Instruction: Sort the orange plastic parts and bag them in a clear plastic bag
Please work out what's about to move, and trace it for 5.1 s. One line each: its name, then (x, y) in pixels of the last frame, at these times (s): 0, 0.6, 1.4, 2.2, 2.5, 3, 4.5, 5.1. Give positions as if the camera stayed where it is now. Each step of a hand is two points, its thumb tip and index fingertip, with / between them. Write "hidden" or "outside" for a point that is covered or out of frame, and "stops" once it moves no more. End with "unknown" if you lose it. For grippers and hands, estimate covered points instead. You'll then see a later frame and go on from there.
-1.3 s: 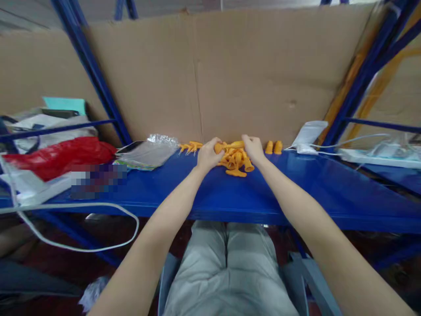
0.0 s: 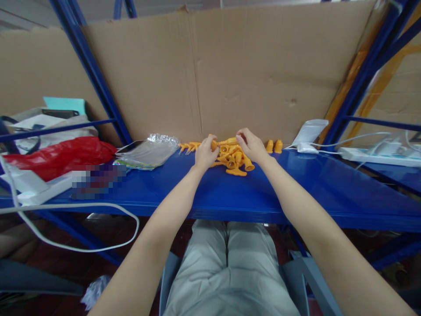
orange T-handle corkscrew: (214, 145) (213, 147) (211, 142) (210, 141) (207, 140) stops
left hand: (215, 147)/(218, 139) (212, 150)/(215, 139) (214, 146)/(212, 130) (211, 146)/(209, 131) (207, 144)/(208, 127) (208, 143)/(209, 127) (208, 147)/(207, 131) (205, 148)/(205, 132)
right hand: (236, 136)/(234, 138) (231, 141)/(229, 139) (235, 138)/(232, 136) (232, 140)/(232, 138) (227, 139)/(229, 145) (228, 142)/(233, 143) (229, 140)/(230, 143) (224, 149)/(224, 144)

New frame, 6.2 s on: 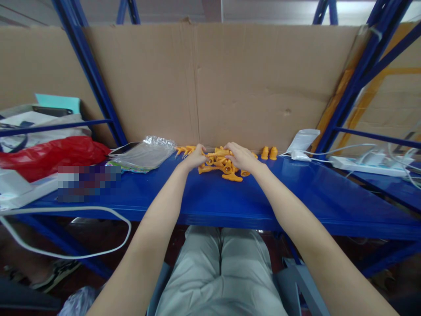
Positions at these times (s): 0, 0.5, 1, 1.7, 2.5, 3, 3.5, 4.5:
orange T-handle corkscrew: (205, 154) (198, 158) (200, 155) (201, 152) (203, 152) (210, 152) (225, 135) (230, 137)
orange plastic corkscrew sleeve: (223, 153) (251, 136) (274, 159) (272, 157) (264, 156) stops
left hand: (207, 160)/(206, 151) (205, 157)/(202, 156) (203, 159)/(200, 153) (202, 156)/(199, 150) (204, 156)/(202, 147) (211, 159)/(212, 142) (215, 152)/(213, 135) (229, 163)/(229, 164)
right hand: (226, 156)/(222, 152) (255, 140)/(249, 132) (271, 160)/(275, 161) (267, 162)/(274, 158) (266, 161)/(265, 160) (233, 147)/(232, 153) (227, 149)/(230, 152) (219, 147)/(232, 153)

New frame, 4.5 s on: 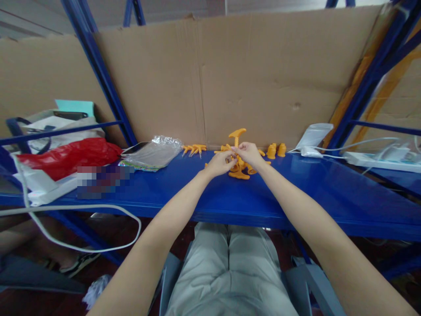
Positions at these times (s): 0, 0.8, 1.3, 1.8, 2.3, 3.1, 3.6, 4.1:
orange T-handle corkscrew: (237, 134) (221, 131) (205, 137) (201, 142) stops
orange T-handle corkscrew: hidden hidden hidden hidden hidden (237, 164) (235, 144) (231, 144)
orange plastic corkscrew sleeve: hidden hidden hidden hidden hidden hidden (236, 158) (241, 147)
left hand: (236, 160)/(236, 162) (228, 150)/(228, 151) (206, 147)/(207, 148) (205, 151)/(205, 149) (225, 166)/(227, 163) (221, 155)/(220, 156) (229, 157)/(232, 151) (234, 153)/(232, 137)
right hand: (225, 144)/(238, 150) (233, 152)/(231, 152) (234, 160)/(233, 164) (234, 160)/(232, 165) (234, 160)/(232, 165) (234, 169)/(230, 165) (225, 150)/(229, 159) (240, 144)/(234, 146)

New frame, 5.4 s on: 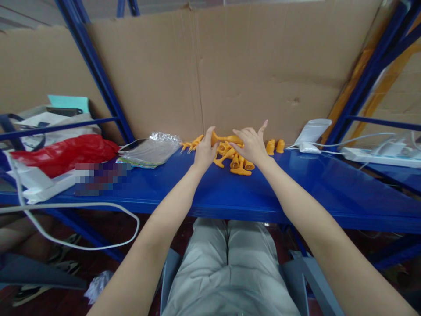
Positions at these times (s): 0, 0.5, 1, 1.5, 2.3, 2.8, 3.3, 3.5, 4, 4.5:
left hand: (214, 143)/(215, 126) (209, 141)/(209, 122) (209, 141)/(210, 124) (209, 141)/(209, 123) (208, 143)/(208, 124) (208, 145)/(208, 129) (209, 146)/(208, 129) stops
right hand: (231, 141)/(230, 132) (231, 130)/(234, 140) (228, 135)/(234, 142) (229, 142)/(234, 138) (229, 137)/(235, 143) (228, 141)/(235, 140) (230, 146)/(233, 139) (232, 136)/(235, 142) (229, 142)/(235, 140) (236, 144)/(230, 134)

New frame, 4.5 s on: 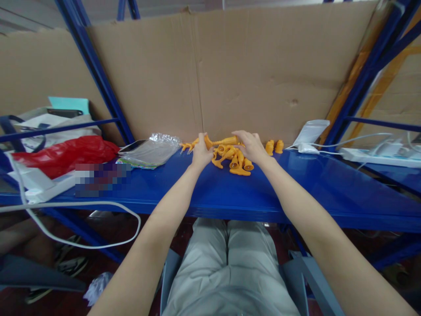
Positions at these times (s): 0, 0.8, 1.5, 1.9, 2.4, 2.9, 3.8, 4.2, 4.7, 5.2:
orange plastic corkscrew sleeve: (230, 140) (231, 140) (233, 140) (238, 140) (243, 136) (253, 133) (284, 146) (279, 152) stops
right hand: (235, 145)/(230, 134) (233, 139)/(233, 135) (240, 145)/(230, 135) (242, 143)/(237, 137) (246, 140)/(238, 130) (251, 135)/(250, 131) (281, 144)/(282, 143) (280, 153)/(278, 148) (278, 155)/(279, 145) (277, 157)/(285, 143)

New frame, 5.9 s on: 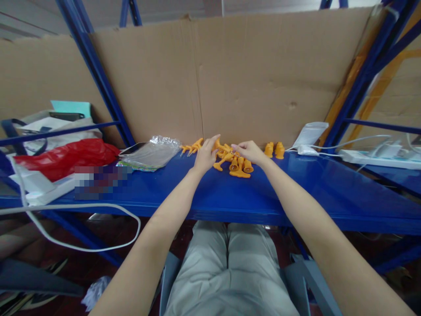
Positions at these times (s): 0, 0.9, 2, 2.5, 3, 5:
orange T-handle corkscrew: (218, 146) (231, 140) (227, 139) (226, 140) (222, 142) (196, 143)
left hand: (214, 150)/(220, 135) (226, 151)/(228, 150) (229, 161)/(230, 163) (229, 163)/(228, 165) (230, 160)/(226, 162) (200, 154)/(201, 150)
right hand: (229, 143)/(238, 154) (227, 148)/(229, 154) (225, 150)/(231, 156) (224, 153)/(233, 158) (239, 147)/(239, 136) (235, 159)/(233, 153)

